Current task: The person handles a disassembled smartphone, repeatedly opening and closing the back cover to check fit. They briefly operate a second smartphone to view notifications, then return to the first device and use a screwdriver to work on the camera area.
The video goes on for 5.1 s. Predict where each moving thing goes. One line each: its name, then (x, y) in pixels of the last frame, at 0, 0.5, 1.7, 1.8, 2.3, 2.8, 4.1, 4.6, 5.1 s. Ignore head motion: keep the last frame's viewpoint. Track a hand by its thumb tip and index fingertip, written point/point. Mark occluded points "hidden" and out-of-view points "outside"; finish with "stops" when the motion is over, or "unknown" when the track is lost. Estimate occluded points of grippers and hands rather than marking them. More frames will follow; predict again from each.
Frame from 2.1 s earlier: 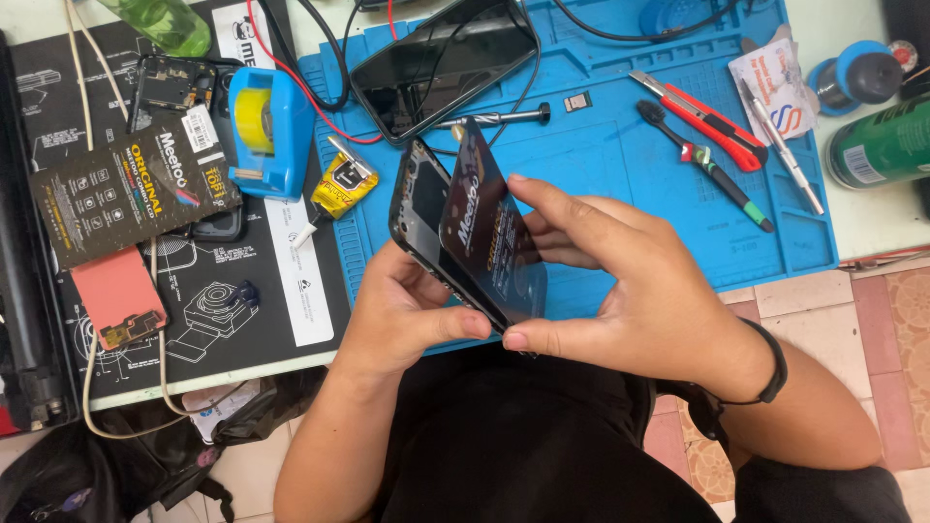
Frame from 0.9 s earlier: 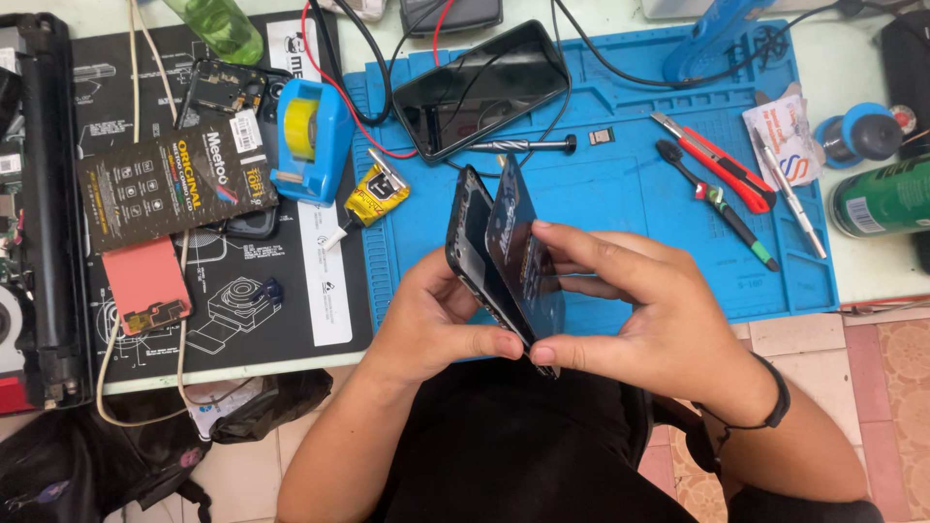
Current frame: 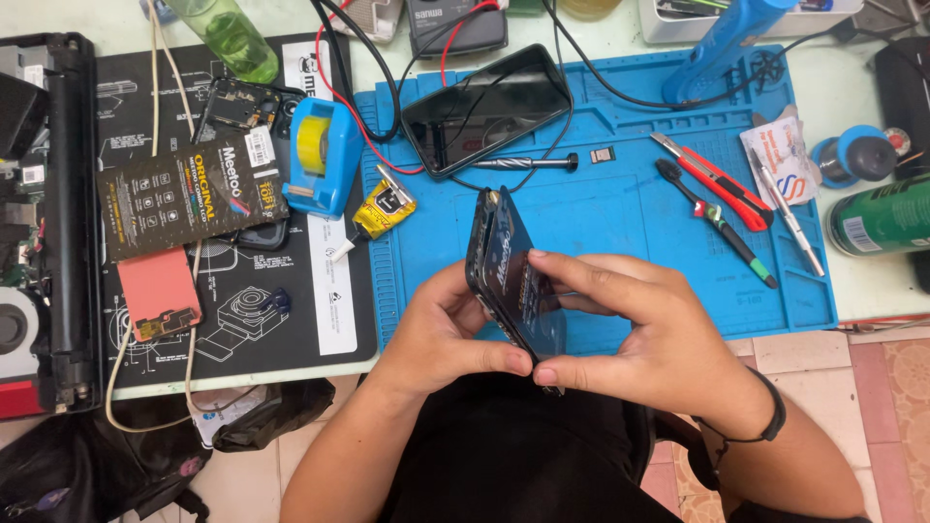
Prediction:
disassembled smartphone with Meetoo screen: (511, 285) (519, 286) (527, 337) (527, 337) (525, 353) (529, 362) (521, 319) (519, 362) (552, 343)
left hand: (522, 364)/(527, 268) (526, 364)/(530, 268) (534, 420)/(536, 299) (533, 421)/(533, 300) (529, 442)/(495, 279) (528, 451)/(502, 291) (528, 367)/(465, 221) (527, 440)/(493, 276) (548, 407)/(507, 249)
right hand: (542, 381)/(534, 257) (541, 383)/(534, 260) (555, 417)/(542, 312) (553, 419)/(540, 311) (553, 441)/(540, 327) (554, 450)/(542, 337) (583, 422)/(551, 309) (533, 382)/(507, 327) (587, 347)/(589, 293)

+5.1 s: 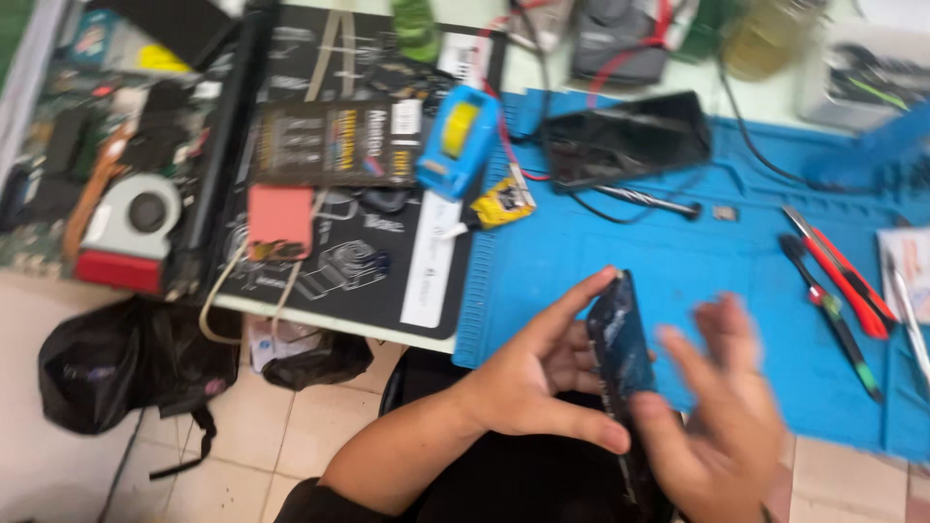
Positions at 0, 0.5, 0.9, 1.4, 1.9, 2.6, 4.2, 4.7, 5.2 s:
disassembled smartphone with Meetoo screen: (625, 381) (598, 307) (552, 303) (588, 301) (623, 288) (569, 303) hidden hidden hidden
working smartphone in black case: (174, 20) (174, 20) (174, 20) (174, 20) (174, 20) (174, 20) (188, 4) (203, 5) (150, 5)
left hand: (604, 441)/(601, 277) (594, 334)/(523, 208) (558, 322)/(485, 218) (587, 324)/(506, 220) (616, 322)/(542, 209) (591, 352)/(503, 242) unknown
right hand: (655, 396)/(676, 344) (643, 382)/(670, 357) (600, 364)/(629, 350) (635, 360)/(659, 348) (663, 347)/(685, 332) (599, 356)/(622, 342) (225, 69)/outside (244, 64)/outside (286, 90)/outside

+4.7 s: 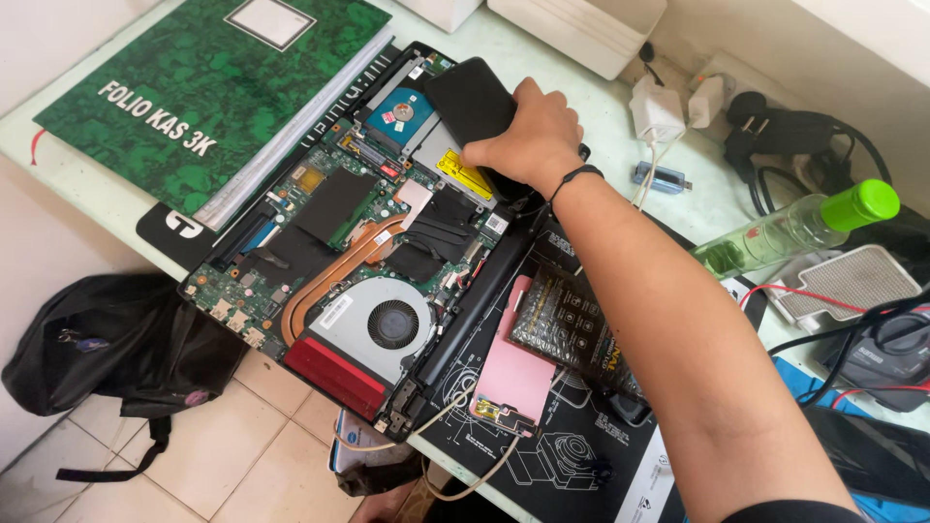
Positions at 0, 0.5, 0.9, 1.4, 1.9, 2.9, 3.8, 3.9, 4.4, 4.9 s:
working smartphone in black case: (482, 113) (541, 173) (543, 222) (732, 383) outside outside outside outside outside outside
right hand: (466, 160)/(519, 110) (543, 238)/(593, 140) (531, 256)/(571, 177) (630, 367)/(729, 276) (721, 500)/(824, 430) outside outside outside outside outside

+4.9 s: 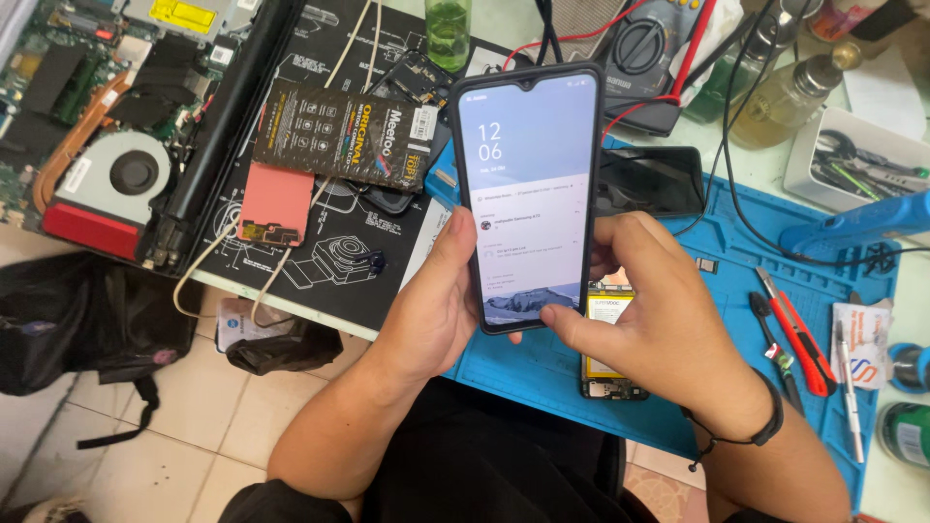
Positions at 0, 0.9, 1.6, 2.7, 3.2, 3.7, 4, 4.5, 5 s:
working smartphone in black case: (527, 198) (514, 198) (515, 200) (488, 202) (484, 200) (492, 201) (470, 187) (307, 99) (318, 116)
left hand: (452, 206)/(552, 204) (445, 207)/(527, 201) (447, 212)/(526, 206) (409, 209)/(499, 199) (408, 207)/(495, 198) (416, 208)/(497, 196) (393, 195)/(476, 183) (264, 59)/(321, 102) (311, 106)/(276, 116)
right hand: (547, 314)/(582, 248) (541, 315)/(568, 237) (543, 311)/(568, 241) (580, 260)/(574, 211) (571, 251)/(561, 206) (578, 248)/(570, 205) (571, 254)/(558, 205) (650, 261)/(623, 232) (682, 362)/(677, 337)

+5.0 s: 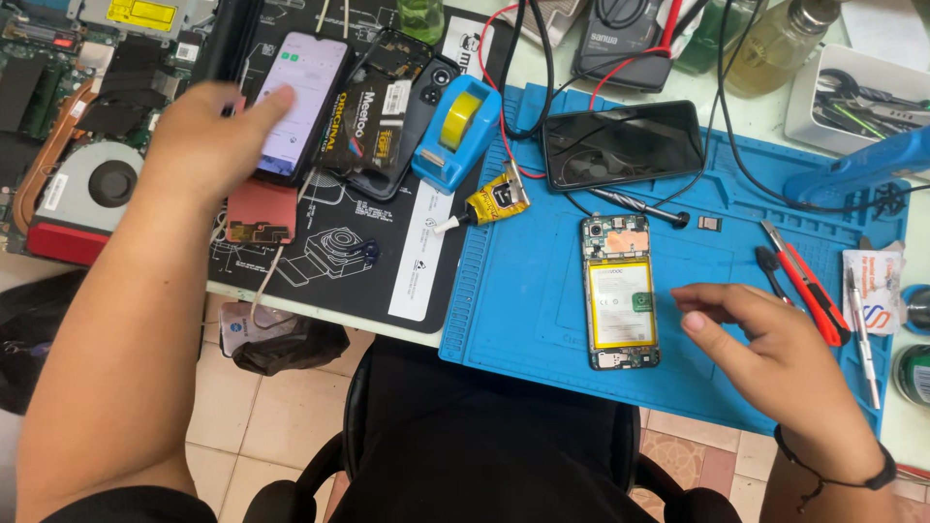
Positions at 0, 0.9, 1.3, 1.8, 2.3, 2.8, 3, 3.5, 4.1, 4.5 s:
disassembled smartphone with Meetoo screen: (620, 292) (625, 286) (641, 287) (671, 300) (620, 296) (619, 294) (632, 295) (633, 312) (643, 313) (665, 315)
left hand: (287, 98)/(254, 112) (317, 107)/(228, 15) (358, 140)/(249, 20) (626, 336)/(589, 259) (580, 321)/(579, 267) (603, 319)/(600, 267) (605, 324)/(607, 274) (602, 345)/(601, 329) (583, 350)/(590, 290) (589, 351)/(587, 316)
right hand: (690, 324)/(683, 300) (568, 321)/(644, 244) (597, 324)/(668, 250) (709, 325)/(631, 288) (597, 368)/(584, 302) (603, 349)/(618, 315) (632, 343)/(640, 309) (632, 353)/(644, 310) (618, 349)/(666, 331) (606, 355)/(645, 329)

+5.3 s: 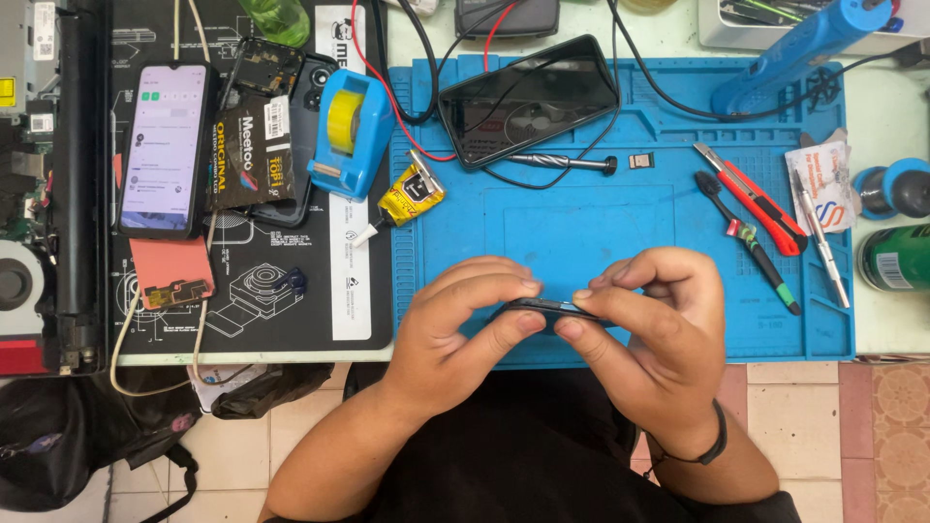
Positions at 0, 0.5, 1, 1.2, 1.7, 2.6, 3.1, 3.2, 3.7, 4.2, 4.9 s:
disassembled smartphone with Meetoo screen: (557, 311) (541, 328) (537, 334) (484, 277) (457, 248) (448, 249) (495, 270) (505, 266) (527, 258) (532, 265) (474, 226)
left hand: (538, 326)/(533, 288) (528, 337)/(522, 259) (530, 346)/(521, 265) (477, 278)/(443, 204) (461, 268)/(374, 181) (466, 289)/(345, 181) (499, 300)/(475, 235) (505, 313)/(464, 228) (524, 322)/(520, 266) (549, 321)/(527, 267) (486, 245)/(477, 222)
right hand: (556, 323)/(587, 297) (576, 302)/(613, 255) (576, 303)/(607, 262) (536, 328)/(561, 276) (515, 318)/(567, 255) (530, 300)/(556, 268) (541, 308)/(545, 277) (553, 297)/(548, 269) (546, 313)/(542, 237) (604, 318)/(519, 275) (575, 327)/(566, 304)

